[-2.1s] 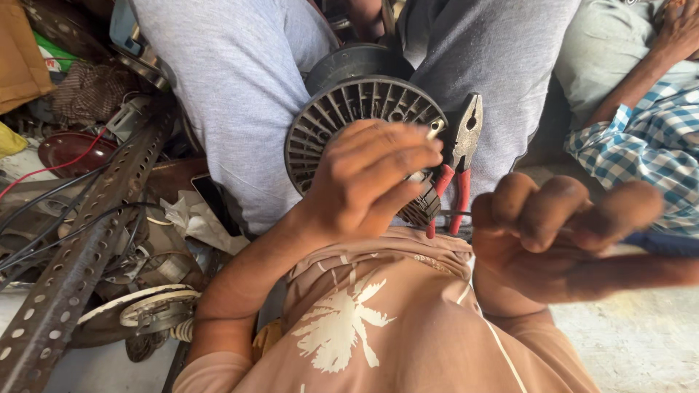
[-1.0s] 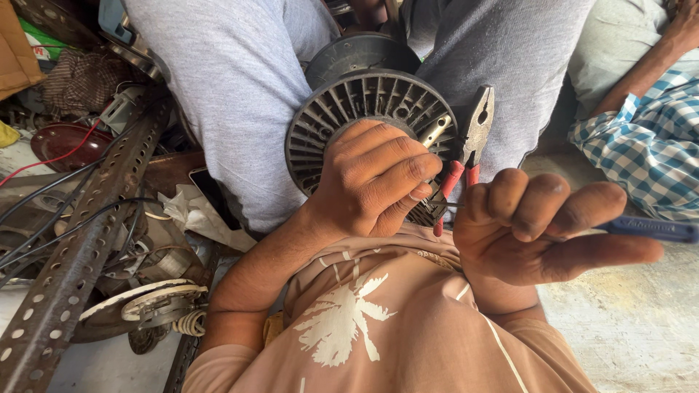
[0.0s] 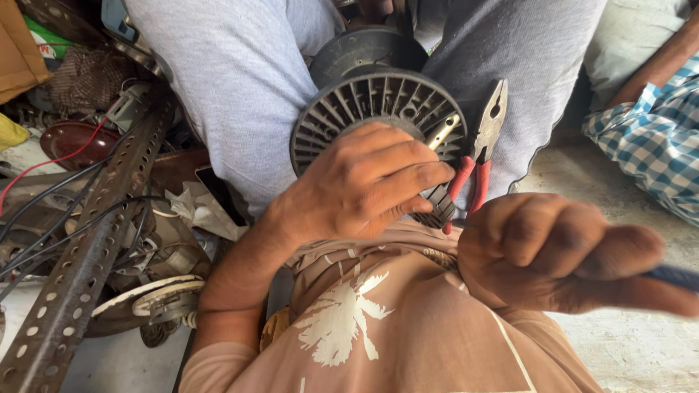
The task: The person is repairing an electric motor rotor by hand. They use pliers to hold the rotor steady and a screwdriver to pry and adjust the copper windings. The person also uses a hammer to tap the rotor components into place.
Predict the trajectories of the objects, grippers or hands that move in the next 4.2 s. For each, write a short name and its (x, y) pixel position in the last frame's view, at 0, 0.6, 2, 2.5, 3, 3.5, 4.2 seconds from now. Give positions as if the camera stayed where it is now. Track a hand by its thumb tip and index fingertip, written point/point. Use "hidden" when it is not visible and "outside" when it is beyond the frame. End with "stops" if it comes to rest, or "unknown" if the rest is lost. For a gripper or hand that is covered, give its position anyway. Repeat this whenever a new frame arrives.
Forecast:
blue-handled screwdriver: (579, 251) (558, 227) (559, 151) (582, 247) (557, 179) (548, 172) (555, 239)
left hand: (434, 218)/(444, 180) (433, 217)/(442, 184) (432, 211)/(430, 181) (429, 212)/(429, 183) (431, 213)/(437, 181) stops
right hand: (667, 299)/(642, 257) (655, 261)/(572, 245) (633, 162)/(541, 195) (664, 270)/(587, 254) (647, 178)/(563, 189) (629, 161)/(555, 186) (618, 272)/(555, 247)

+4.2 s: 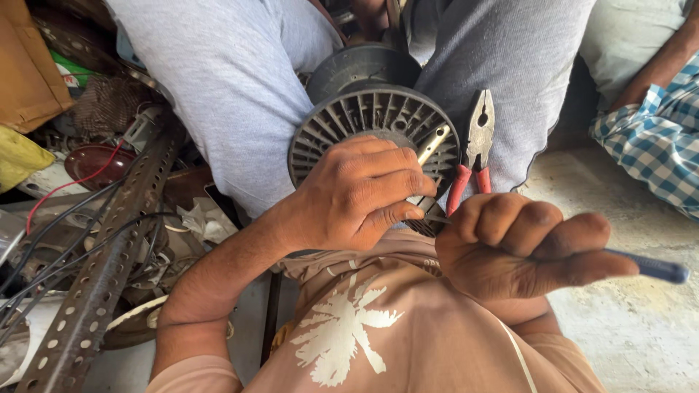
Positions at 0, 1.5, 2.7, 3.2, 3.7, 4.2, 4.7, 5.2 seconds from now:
slotted metal motor rotor with shaft: (419, 202) (427, 224) (388, 186) (384, 197) (394, 206) (412, 213) (400, 206) (392, 206)
blue-handled screwdriver: (552, 245) (576, 185) (527, 282) (441, 279) (442, 275) (449, 270) (434, 269) (436, 265)
left hand: (424, 223)/(428, 194) (435, 238)/(432, 212) (339, 221)/(339, 180) (416, 314)/(422, 320) (400, 228)/(381, 198) (420, 245)/(396, 220) (401, 226)/(377, 203) (399, 229)/(371, 207)
right hand: (616, 276)/(551, 252) (592, 209)/(558, 178) (520, 309)/(523, 274) (443, 316)/(453, 289) (447, 301)/(450, 272) (444, 292)/(458, 257) (440, 289)/(439, 258) (441, 296)/(442, 252)

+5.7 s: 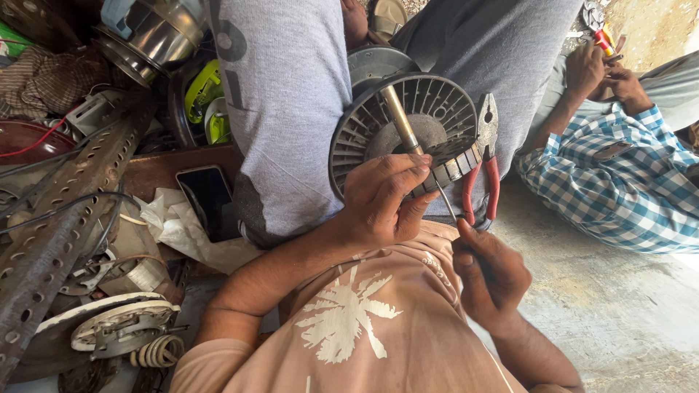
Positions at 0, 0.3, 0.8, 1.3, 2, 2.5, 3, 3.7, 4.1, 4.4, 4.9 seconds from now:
blue-handled screwdriver: (461, 230) (466, 222) (461, 258) (470, 237) (451, 226) (451, 248) (479, 245) (494, 262) (494, 223) (514, 205) (500, 210)
right hand: (463, 253)/(466, 224) (475, 248)/(473, 220) (469, 272)/(464, 247) (474, 251)/(472, 225) (457, 270)/(454, 226) (452, 286)/(438, 242) (483, 280)/(463, 265) (455, 255)/(480, 250) (450, 205)/(480, 192) (444, 213)/(478, 198) (451, 213)/(489, 199)

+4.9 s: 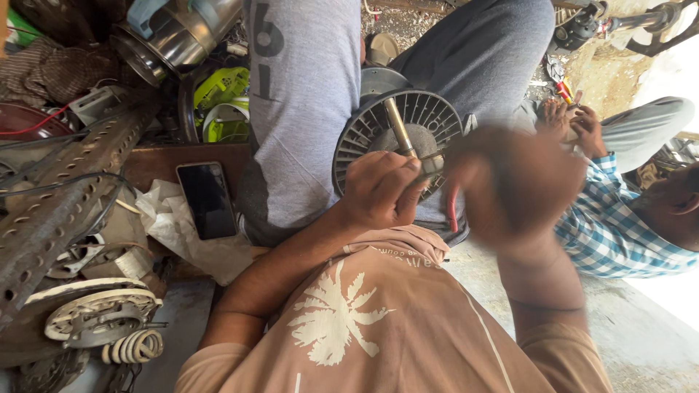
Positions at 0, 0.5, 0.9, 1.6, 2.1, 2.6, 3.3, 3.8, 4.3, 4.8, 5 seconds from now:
slotted metal motor rotor with shaft: (423, 165) (423, 157) (423, 152) (430, 153) (431, 152) (430, 159) (427, 154) stops
blue-handled screwdriver: (497, 175) (535, 219) (508, 205) (493, 202) (452, 187) (487, 183) (468, 218) (522, 184) (497, 189) (463, 209) (450, 216)
left hand: (425, 177)/(417, 165) (427, 172)/(416, 159) (427, 174)/(415, 156) (440, 176)/(427, 151) (436, 176)/(426, 154) (437, 174)/(424, 154) (434, 173)/(419, 151) (439, 170)/(424, 152) stops
right hand: (458, 174)/(486, 170) (569, 243)/(568, 230) (566, 239)/(565, 222) (522, 155)/(537, 160) (485, 163)/(489, 162) (459, 146)/(455, 146) (464, 199)/(478, 185) (638, 206)/(572, 177) (550, 187)/(521, 180) (518, 185)/(525, 154) (504, 169)/(523, 136)

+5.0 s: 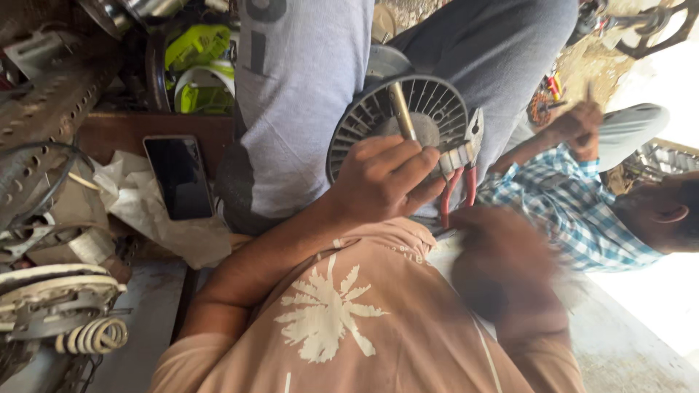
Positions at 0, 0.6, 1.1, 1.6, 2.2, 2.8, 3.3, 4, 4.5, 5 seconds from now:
slotted metal motor rotor with shaft: (439, 158) (436, 157) (439, 151) (435, 149) (434, 145) (435, 139) (437, 138) (429, 137) (426, 137) (425, 141)
blue-handled screwdriver: (470, 246) (447, 244) (535, 236) (594, 234) (573, 226) (510, 217) (466, 242) (471, 229) (469, 242) (460, 249)
left hand: (449, 177)/(430, 156) (446, 168)/(429, 145) (449, 169)/(432, 147) (448, 169)/(428, 148) (448, 179)/(431, 144) (447, 173)/(437, 138) (446, 178)/(435, 144) (444, 174)/(430, 143) (440, 171)/(428, 142) (437, 167)/(424, 145)
right hand: (545, 209)/(559, 164) (514, 226)/(561, 170) (592, 220)/(668, 186) (622, 251)/(685, 307) (653, 281)/(610, 244) (515, 245)/(522, 230) (457, 262)/(467, 266) (467, 252)/(483, 253) (463, 263)/(479, 218) (451, 274)/(466, 212)

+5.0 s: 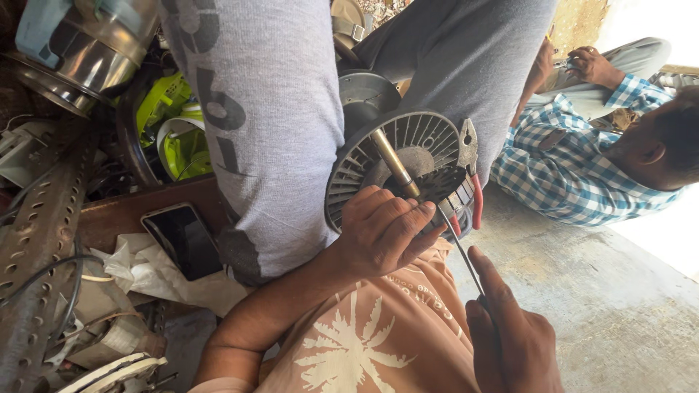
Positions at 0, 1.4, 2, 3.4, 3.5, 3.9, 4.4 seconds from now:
blue-handled screwdriver: (478, 286) (469, 251) (466, 252) (496, 280) (524, 262) (497, 260) (476, 261)
right hand: (473, 308)/(478, 250) (469, 299)/(470, 243) (466, 298)/(469, 243) (495, 296)/(493, 253) (509, 278)/(515, 236) (493, 273)/(494, 235) (483, 291)/(478, 254)

